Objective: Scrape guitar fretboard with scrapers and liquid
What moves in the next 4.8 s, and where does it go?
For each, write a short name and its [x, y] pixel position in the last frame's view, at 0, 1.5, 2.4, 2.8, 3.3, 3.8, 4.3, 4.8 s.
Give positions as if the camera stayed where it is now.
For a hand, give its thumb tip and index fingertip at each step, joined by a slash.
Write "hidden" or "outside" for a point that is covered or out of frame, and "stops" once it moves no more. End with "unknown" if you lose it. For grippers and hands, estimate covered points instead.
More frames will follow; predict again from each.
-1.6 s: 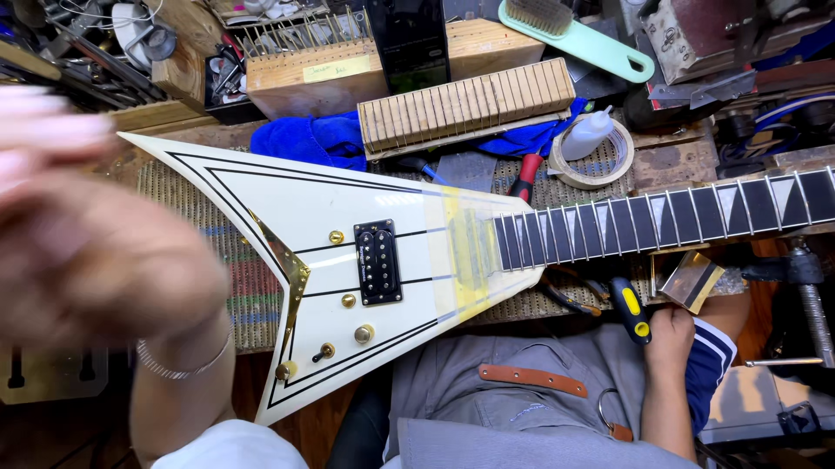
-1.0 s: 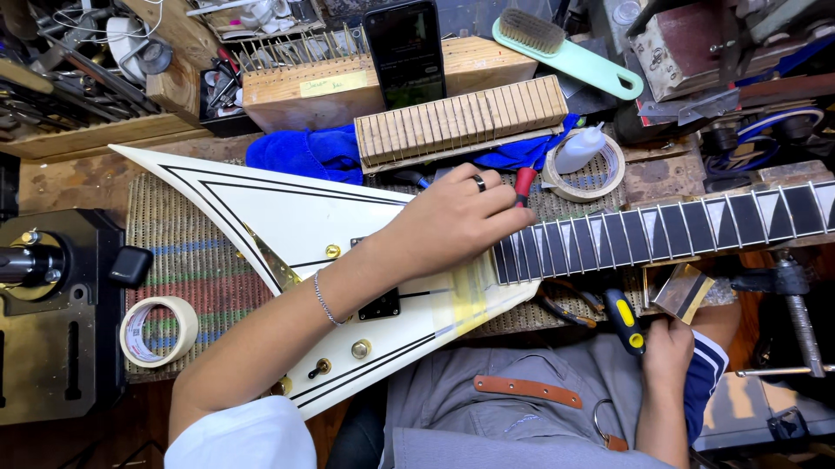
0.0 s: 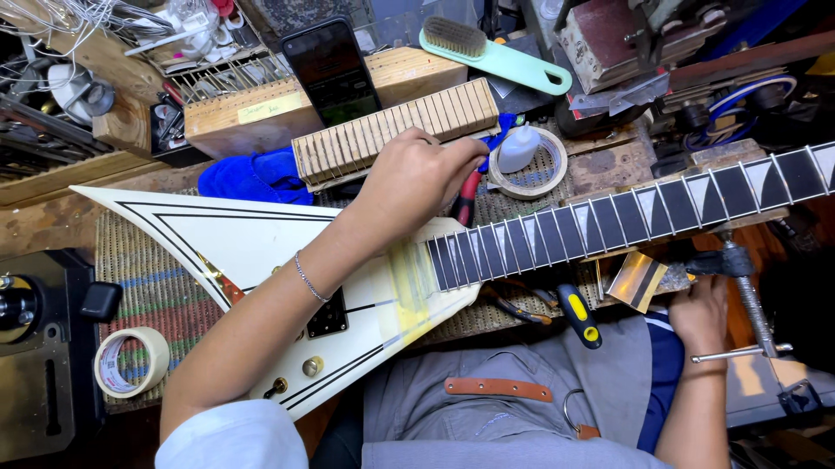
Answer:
left hand: [476, 162]/[483, 150] [409, 195]/[418, 177] [414, 205]/[423, 198] [412, 206]/[422, 201] [416, 203]/[423, 199] [418, 125]/[423, 112] [415, 118]/[429, 114] [453, 111]/[458, 104]
right hand: [688, 286]/[708, 266] [709, 276]/[726, 264] [687, 318]/[712, 304] [699, 270]/[717, 254] [702, 253]/[691, 252] [667, 298]/[699, 282] [694, 281]/[707, 268] [708, 268]/[698, 272]

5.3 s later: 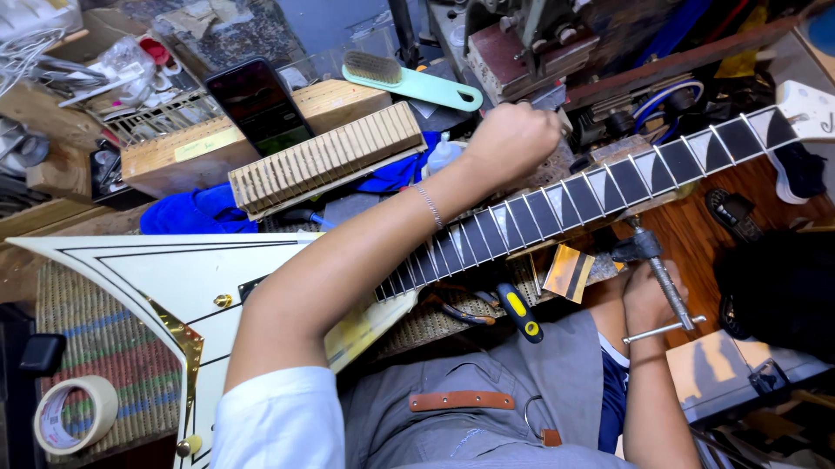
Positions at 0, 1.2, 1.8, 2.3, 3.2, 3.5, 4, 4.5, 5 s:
trapezoid utility blade: hidden hidden hidden hidden hidden [552, 174] [444, 280] [416, 331] [377, 383]
left hand: [536, 128]/[537, 134] [524, 118]/[536, 127] [528, 115]/[533, 127] [532, 110]/[538, 122] [540, 121]/[542, 136] [528, 186]/[514, 189] [427, 289]/[433, 287] [400, 344]/[412, 333] [359, 395]/[379, 349]
right hand: [653, 268]/[652, 274] [651, 262]/[651, 273] [650, 262]/[650, 273] [650, 264]/[646, 278] [651, 267]/[647, 280] [653, 267]/[648, 279] [645, 279]/[644, 277] [604, 301]/[628, 283] [605, 298]/[629, 280]

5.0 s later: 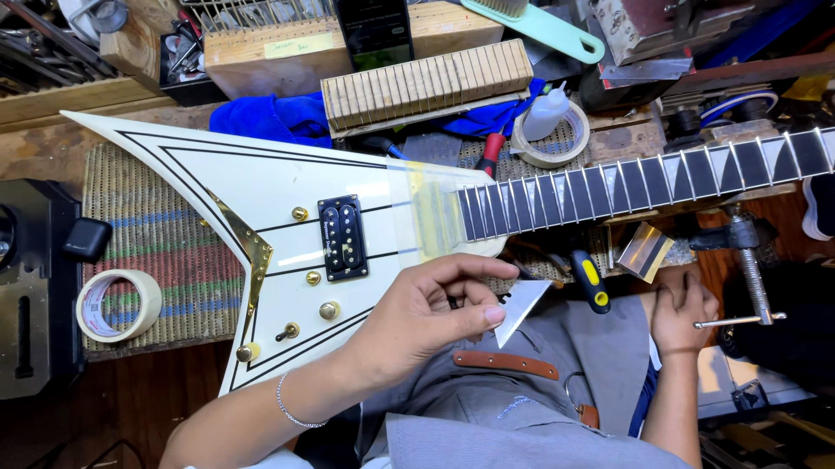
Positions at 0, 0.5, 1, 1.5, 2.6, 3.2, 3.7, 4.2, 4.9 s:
trapezoid utility blade: [519, 309] [502, 309] [495, 300] [501, 305] [512, 329] [504, 301] [492, 300] [487, 299] hidden
left hand: [504, 316]/[517, 276] [479, 325]/[490, 271] [479, 319]/[486, 274] [487, 324]/[494, 288] [499, 328]/[498, 321] [496, 315]/[505, 299] [472, 310]/[492, 311] [482, 318]/[489, 314] [485, 310]/[487, 298]
right hand: [666, 286]/[691, 272] [664, 286]/[690, 271] [666, 287]/[691, 271] [666, 285]/[692, 271] [668, 285]/[694, 271] [660, 286]/[688, 274] [655, 343]/[632, 303] [696, 91]/[698, 52] [686, 79]/[688, 73]

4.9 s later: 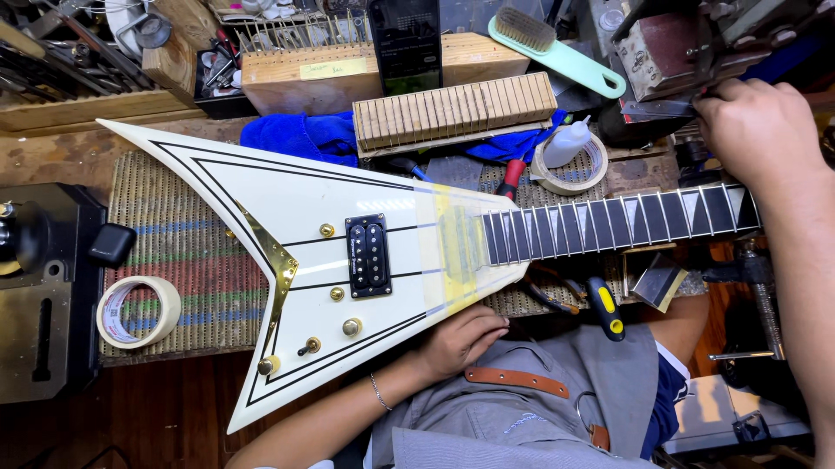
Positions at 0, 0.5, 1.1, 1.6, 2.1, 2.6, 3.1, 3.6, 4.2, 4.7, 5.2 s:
flat rectangular metal scraper: hidden hidden [759, 312] [587, 345] [545, 350] [523, 341] [520, 331] stops
left hand: [503, 335]/[506, 324] [496, 336]/[500, 331] [497, 348]/[505, 339] [503, 348]/[510, 341] [500, 348]/[505, 341] [502, 344]/[499, 342] [501, 340]/[515, 338] [494, 342]/[508, 341] [491, 341]/[507, 340] [491, 345]/[507, 345] [484, 351]/[502, 349]
right hand: [702, 120]/[704, 114] [715, 113]/[714, 107] [705, 311]/[713, 305] [595, 369]/[589, 348] [550, 368]/[550, 342] [537, 364]/[533, 341] [536, 356]/[522, 339] [532, 355]/[521, 339] [533, 344]/[523, 328] stops

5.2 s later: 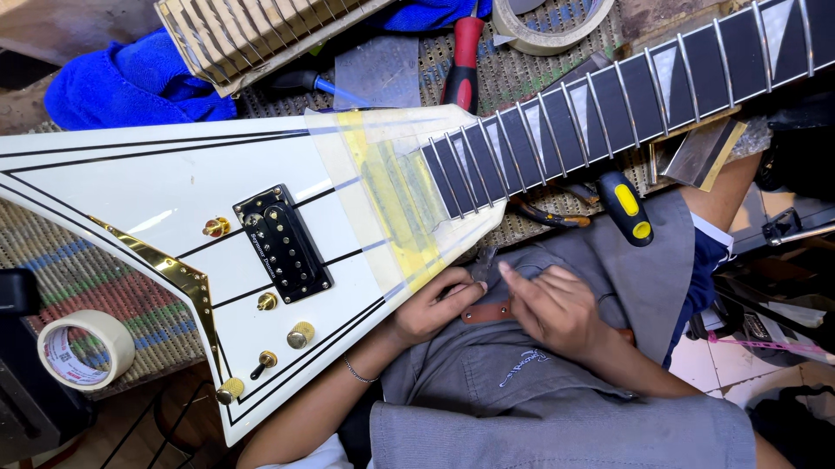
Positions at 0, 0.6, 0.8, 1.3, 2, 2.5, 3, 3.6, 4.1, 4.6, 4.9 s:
left hand: [467, 289]/[487, 283] [475, 296]/[495, 287] [464, 291]/[483, 281] [460, 287]/[478, 281] [452, 307]/[479, 293] [455, 312]/[482, 292] [456, 308]/[481, 290] [463, 294]/[479, 283] [466, 294]/[474, 280] stops

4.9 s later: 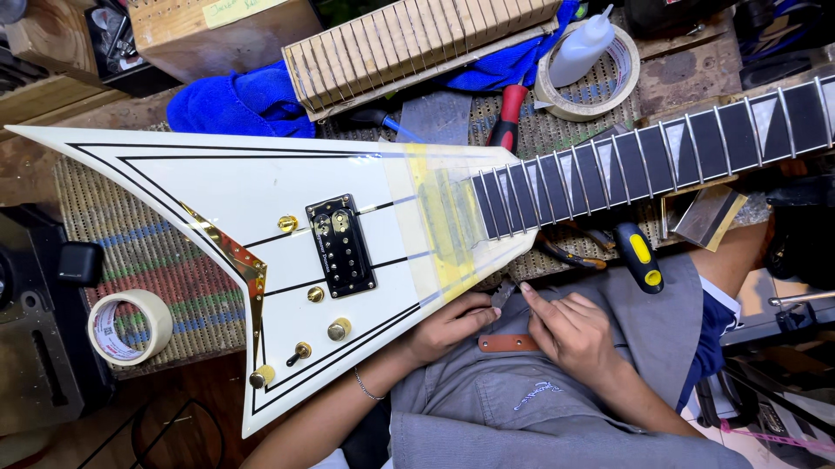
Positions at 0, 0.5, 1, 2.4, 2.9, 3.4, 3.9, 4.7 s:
flat rectangular metal scraper: [522, 285] [523, 284] [517, 294] [520, 289] [520, 288] [512, 294] [516, 288] [509, 297]

